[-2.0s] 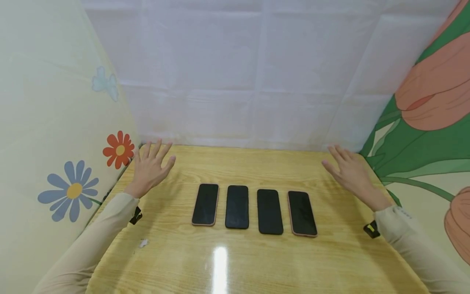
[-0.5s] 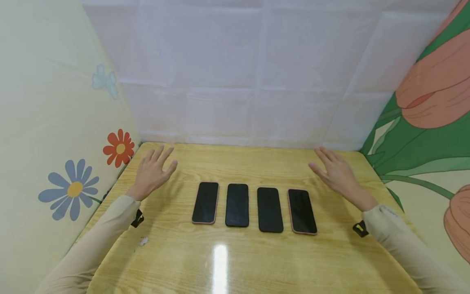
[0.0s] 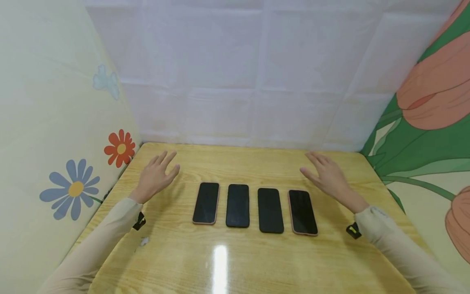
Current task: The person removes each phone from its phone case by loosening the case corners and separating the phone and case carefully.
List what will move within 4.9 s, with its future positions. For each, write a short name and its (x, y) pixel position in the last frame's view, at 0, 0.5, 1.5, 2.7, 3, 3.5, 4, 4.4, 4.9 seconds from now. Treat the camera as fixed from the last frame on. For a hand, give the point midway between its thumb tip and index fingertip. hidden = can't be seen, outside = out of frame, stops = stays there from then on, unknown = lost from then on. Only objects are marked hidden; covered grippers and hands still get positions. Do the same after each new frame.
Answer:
left hand: (177, 160) (178, 162) (179, 170) (183, 183) (184, 184) (186, 186) (188, 190) (189, 190) (192, 195)
right hand: (308, 162) (303, 163) (287, 168) (275, 174) (271, 177) (264, 180) (252, 183) (247, 184) (236, 187)

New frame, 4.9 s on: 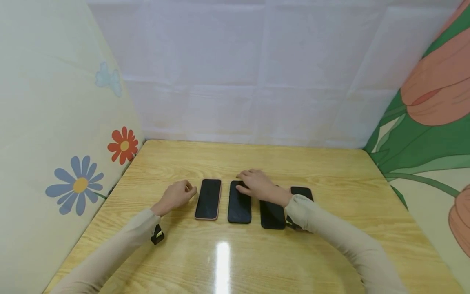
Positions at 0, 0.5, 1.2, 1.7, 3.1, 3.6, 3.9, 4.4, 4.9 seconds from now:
smartphone with black screen and light edge: (209, 199) (209, 199) (209, 199) (209, 199) (207, 197) (208, 197) (208, 196) (211, 190) (217, 186)
pink phone case: (209, 200) (209, 200) (209, 200) (209, 200) (207, 197) (208, 198) (208, 197) (211, 191) (216, 187)
left hand: (194, 191) (196, 194) (201, 198) (202, 202) (202, 200) (204, 198) (205, 197) (207, 188) (214, 184)
right hand: (238, 183) (227, 185) (222, 187) (220, 186) (219, 179) (220, 178) (221, 178) (226, 174) (233, 170)

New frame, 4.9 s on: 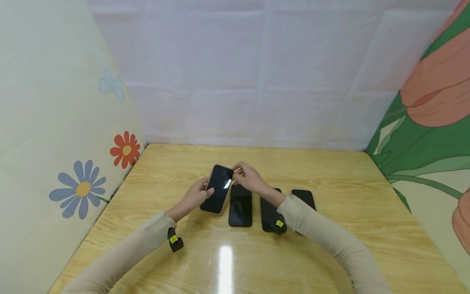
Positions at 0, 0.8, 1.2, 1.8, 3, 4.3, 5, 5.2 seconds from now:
smartphone with black screen and light edge: (217, 189) (225, 191) (226, 191) (225, 192) (226, 188) (228, 178) stops
pink phone case: (217, 190) (225, 191) (226, 191) (226, 192) (227, 188) (228, 178) stops
left hand: (215, 187) (223, 189) (223, 188) (224, 188) (224, 186) (227, 178) stops
right hand: (234, 173) (239, 177) (239, 178) (241, 180) (242, 173) (239, 198) stops

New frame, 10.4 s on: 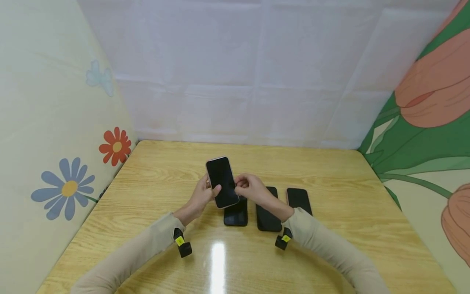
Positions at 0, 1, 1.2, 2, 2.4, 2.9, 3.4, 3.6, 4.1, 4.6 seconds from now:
pink phone case: (222, 182) (224, 183) (224, 184) (224, 186) (224, 187) (216, 190) (216, 190) (214, 192) (209, 196) (208, 199)
left hand: (221, 180) (222, 181) (223, 183) (217, 184) (218, 185) (213, 187) (212, 187) (211, 188) (203, 189) (203, 193)
right hand: (236, 187) (234, 185) (232, 186) (233, 187) (234, 187) (239, 183) (237, 184) (237, 183) (237, 178) (235, 175)

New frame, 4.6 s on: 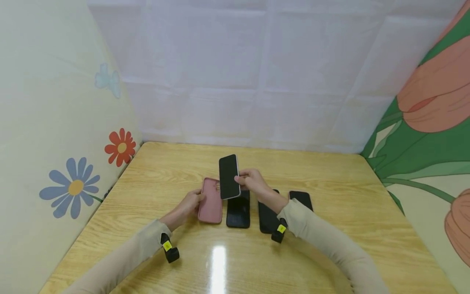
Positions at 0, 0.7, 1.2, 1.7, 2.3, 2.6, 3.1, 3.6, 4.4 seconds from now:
smartphone with black screen and light edge: (229, 176) (226, 168) (224, 164) (221, 165) stops
right hand: (238, 177) (233, 169) (229, 167) (228, 166) (225, 168) (226, 169) (228, 166) (230, 167) (230, 170)

